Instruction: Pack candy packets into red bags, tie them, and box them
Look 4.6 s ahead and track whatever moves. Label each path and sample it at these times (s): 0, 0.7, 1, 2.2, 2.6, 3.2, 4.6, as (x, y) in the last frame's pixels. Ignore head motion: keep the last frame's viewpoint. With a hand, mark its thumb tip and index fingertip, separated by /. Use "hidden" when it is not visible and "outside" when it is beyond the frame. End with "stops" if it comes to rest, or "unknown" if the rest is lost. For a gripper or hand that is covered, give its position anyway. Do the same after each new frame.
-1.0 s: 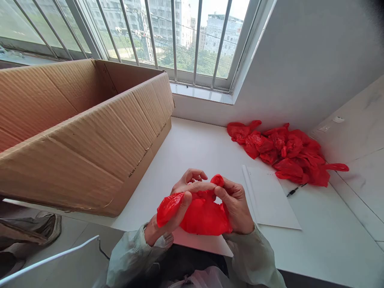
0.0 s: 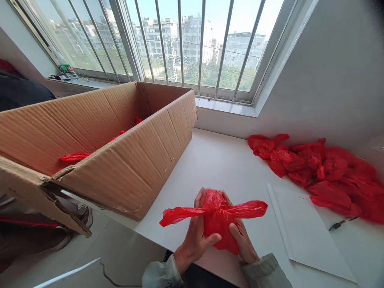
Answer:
filled red plastic bag: (217, 222) (222, 222) (220, 219) (224, 224) (223, 219) (222, 223) (221, 236)
left hand: (221, 238)/(211, 194) (200, 196)/(214, 205) (193, 194)/(195, 212) (207, 211)/(215, 196) (203, 201)/(215, 210) (207, 203)/(216, 217) (215, 205)/(221, 206)
right hand: (230, 222)/(218, 203) (254, 200)/(244, 215) (253, 198)/(252, 220) (247, 196)/(235, 206) (253, 189)/(248, 207) (246, 188)/(245, 210) (201, 230)/(195, 203)

